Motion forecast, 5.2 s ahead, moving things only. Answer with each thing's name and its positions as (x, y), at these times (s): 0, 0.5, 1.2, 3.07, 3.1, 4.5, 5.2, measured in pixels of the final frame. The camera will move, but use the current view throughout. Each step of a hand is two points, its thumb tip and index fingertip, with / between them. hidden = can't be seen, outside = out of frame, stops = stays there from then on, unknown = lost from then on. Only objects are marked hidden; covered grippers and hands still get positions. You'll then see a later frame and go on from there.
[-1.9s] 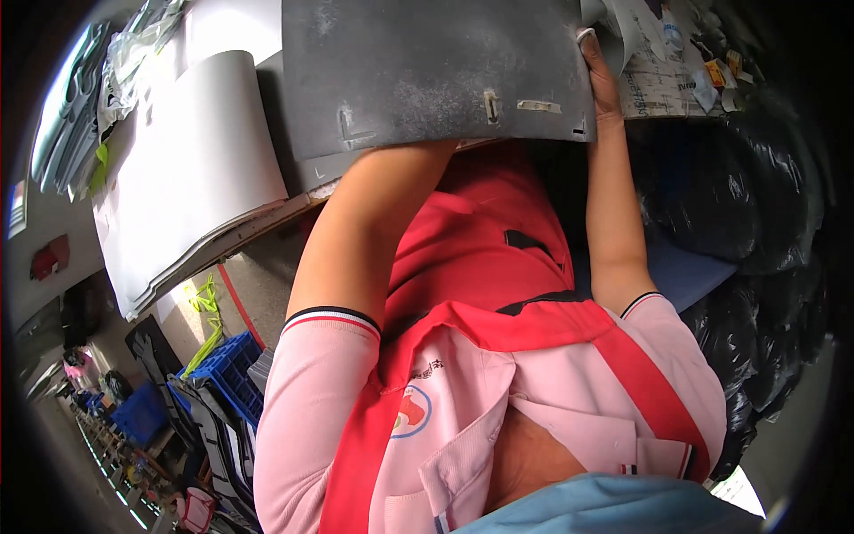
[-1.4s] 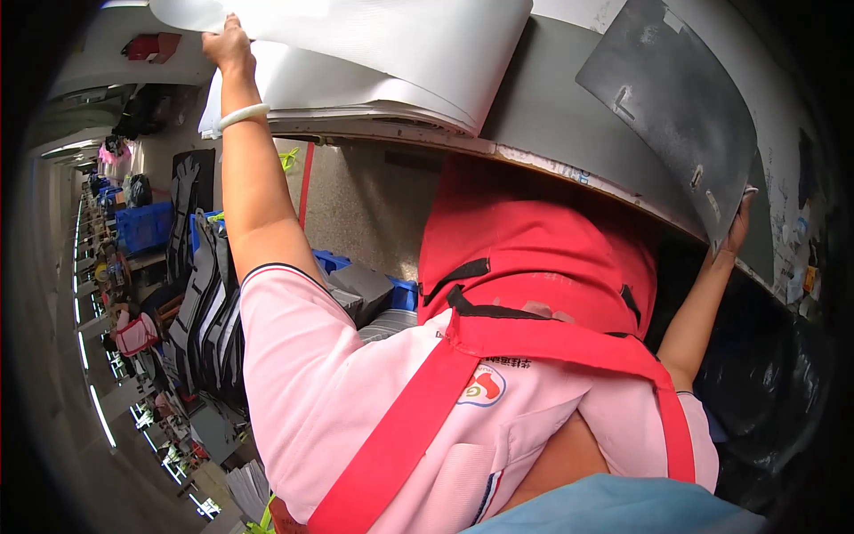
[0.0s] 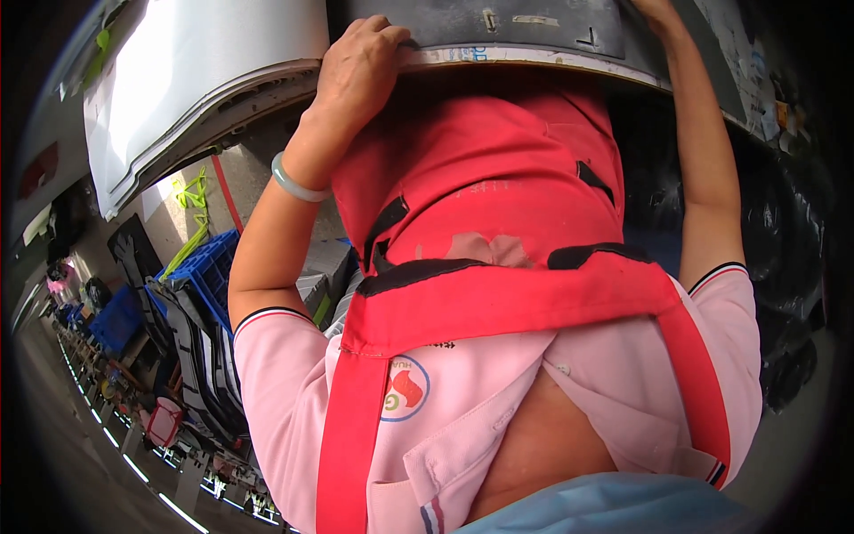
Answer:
dark grey slotted template: (487, 19) (491, 22) (487, 16) outside stops
white chalk piece: hidden hidden hidden (596, 22) (597, 11) hidden outside
left hand: (406, 51)/(405, 34) (407, 51)/(404, 42) (407, 51)/(401, 41) outside outside (514, 9)/outside (521, 9)/outside
right hand: outside outside outside (593, 21)/(592, 12) (593, 9)/(591, 0) outside outside

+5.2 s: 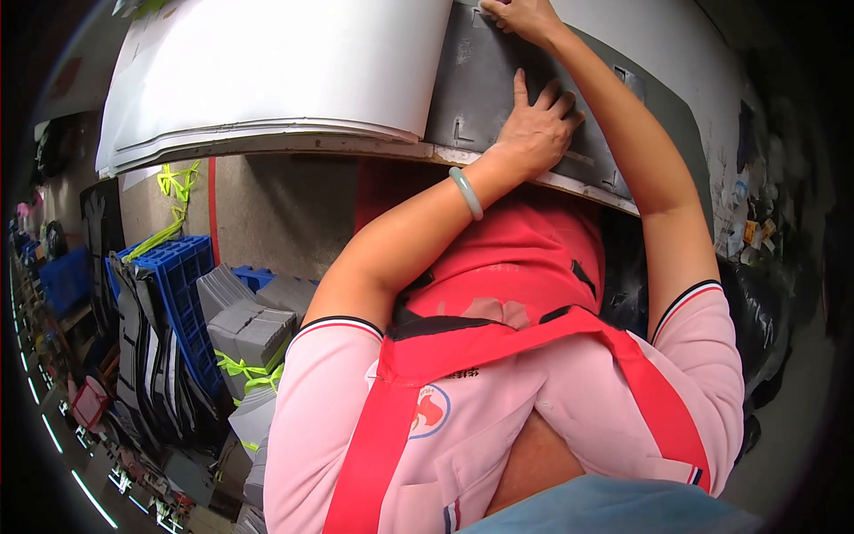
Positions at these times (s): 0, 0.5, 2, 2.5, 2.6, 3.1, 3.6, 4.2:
dark grey slotted template: (534, 91) (534, 91) (534, 91) (645, 122) (716, 193) (734, 142) (748, 144) (738, 181)
white chalk piece: (483, 7) (474, 80) (641, 119) (691, 143) (699, 147) (735, 171) (720, 154) (706, 136)
left hand: (566, 132)/(580, 112) (563, 130)/(572, 110) (565, 126)/(576, 110) (584, 181)/(609, 164) (580, 187)/(598, 174) (564, 163)/(589, 152) (558, 166)/(588, 150) (546, 164)/(579, 146)
right hand: (486, 2)/(493, 9) (475, 69)/(476, 68) (638, 117)/(640, 118) (707, 152)/(700, 142) (735, 158)/(729, 145) (737, 178)/(735, 168) (724, 151)/(722, 152) (718, 172)/(730, 176)

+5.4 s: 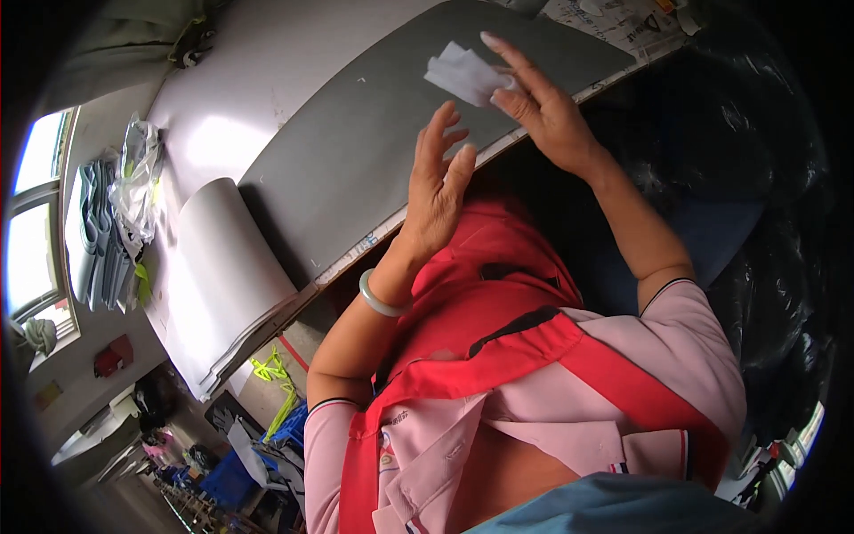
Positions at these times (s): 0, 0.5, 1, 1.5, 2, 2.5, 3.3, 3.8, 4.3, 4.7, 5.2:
white wiping cloth: (466, 75) (419, 158) (413, 198) (372, 208) (449, 204) (326, 193) (340, 203) (350, 216) (357, 233) (387, 221) (416, 213)
left hand: (466, 146)/(469, 132) (415, 167)/(425, 154) (425, 224)/(424, 207) (388, 207)/(390, 195) (477, 199)/(465, 151) (306, 164)/(326, 126) (332, 204)/(368, 186) (316, 203)/(350, 172) (341, 196)/(383, 180) (401, 226)/(406, 215) (434, 231)/(435, 220)
right hand: (512, 93)/(498, 48) (427, 201)/(428, 220) (434, 163)/(383, 170) (440, 113)/(396, 126) (444, 57)/(363, 69) (361, 288)/(326, 196) (397, 222)/(379, 202) (412, 239)/(361, 221) (377, 273)/(339, 207) (426, 137)/(359, 157) (412, 174)/(363, 164)

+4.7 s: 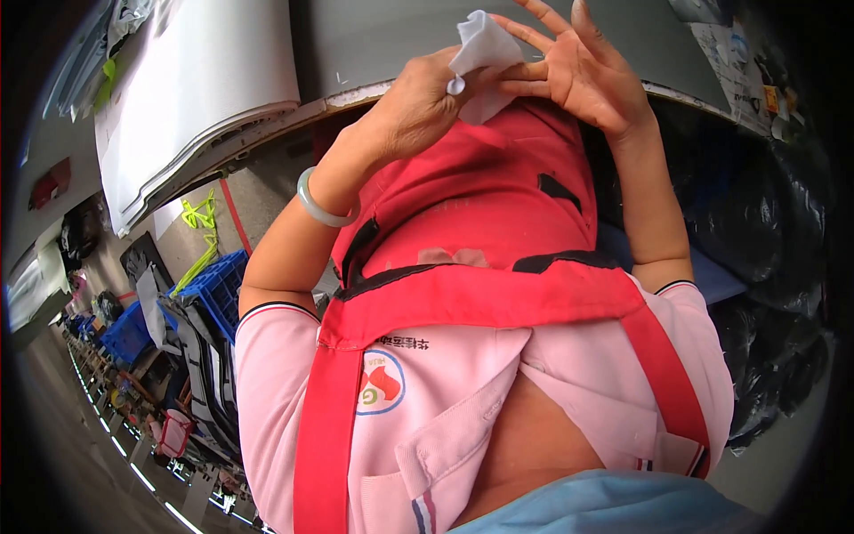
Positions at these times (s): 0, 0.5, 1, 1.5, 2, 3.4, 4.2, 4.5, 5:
white wiping cloth: (484, 61) (502, 77) (465, 58) (641, 31) (742, 102) (745, 103) outside outside outside
left hand: (496, 76)/(491, 72) (507, 106)/(508, 97) (446, 36)/(467, 39) (452, 57)/(456, 51) (433, 54)/(421, 71) (436, 66)/(428, 72) (450, 65)/(440, 69) stops
right hand: (607, 16)/outside (564, 33)/outside (562, 9)/outside (664, 44)/(653, 34) (750, 116)/(752, 117) (742, 103)/(754, 108) outside outside outside

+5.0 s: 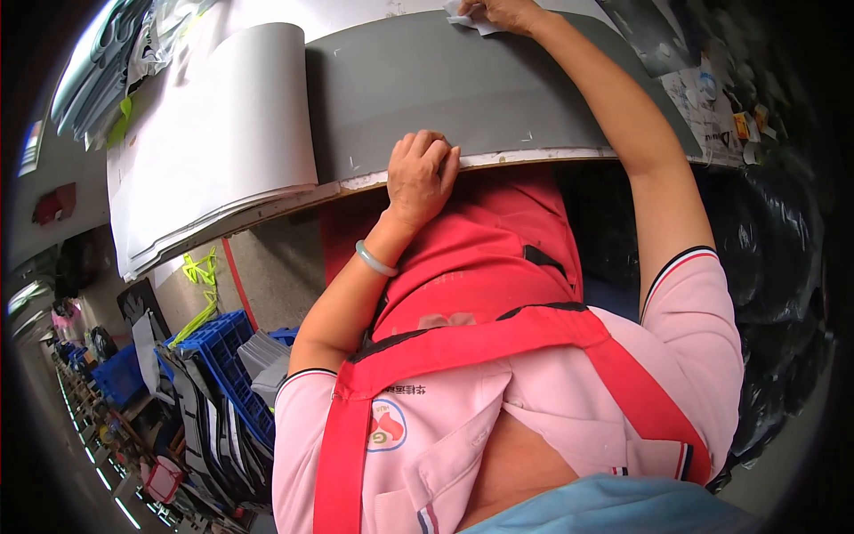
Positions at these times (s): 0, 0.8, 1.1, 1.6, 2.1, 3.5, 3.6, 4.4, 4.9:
white wiping cloth: (470, 17) (488, 23) (536, 28) (541, 51) (544, 58) (424, 107) (443, 99) (706, 122) (726, 143)
right hand: (483, 10)/(472, 13) (487, 18)/(478, 11) (533, 17)/(532, 12) (543, 45)/(527, 35) (544, 48)/(518, 37) (434, 99)/(414, 103) (456, 89)/(437, 90) (711, 118)/(714, 109) (672, 117)/(665, 112)

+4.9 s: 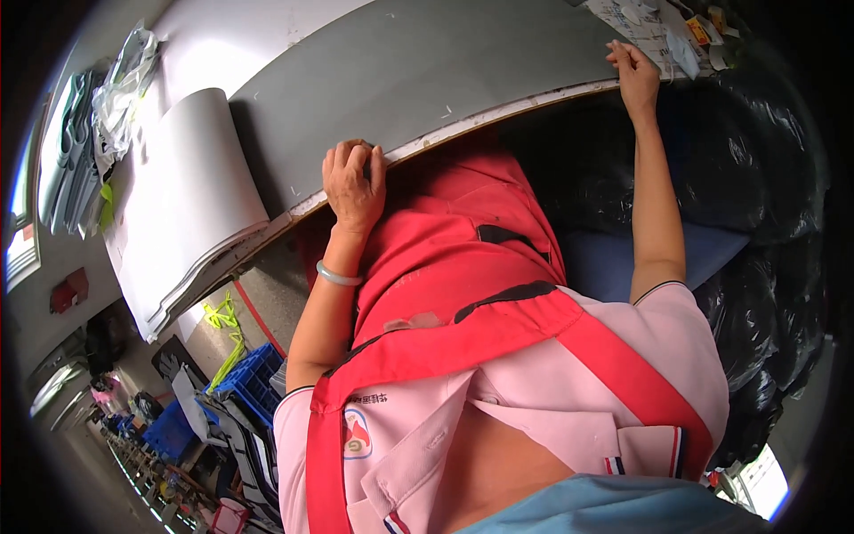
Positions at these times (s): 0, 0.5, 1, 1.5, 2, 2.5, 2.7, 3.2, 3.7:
white wiping cloth: (682, 52) (682, 52) (686, 53) (606, 72) (643, 65) (696, 55) stops
left hand: (379, 149)/(372, 154) (388, 153)/(380, 155) (380, 155)/(373, 159) (378, 154)/(370, 159) (381, 155)/(372, 158) (378, 157)/(370, 161) (379, 157)/(372, 163) (388, 151)/(379, 155) (286, 210)/(291, 205)
right hand: (620, 45)/(613, 43) (619, 54)/(618, 43) (685, 60)/(696, 56) (614, 70)/(622, 67) (641, 62)/(652, 62) (642, 26)/(657, 18) (575, 4)/outside (597, 20)/(612, 13) (550, 13)/(551, 2)

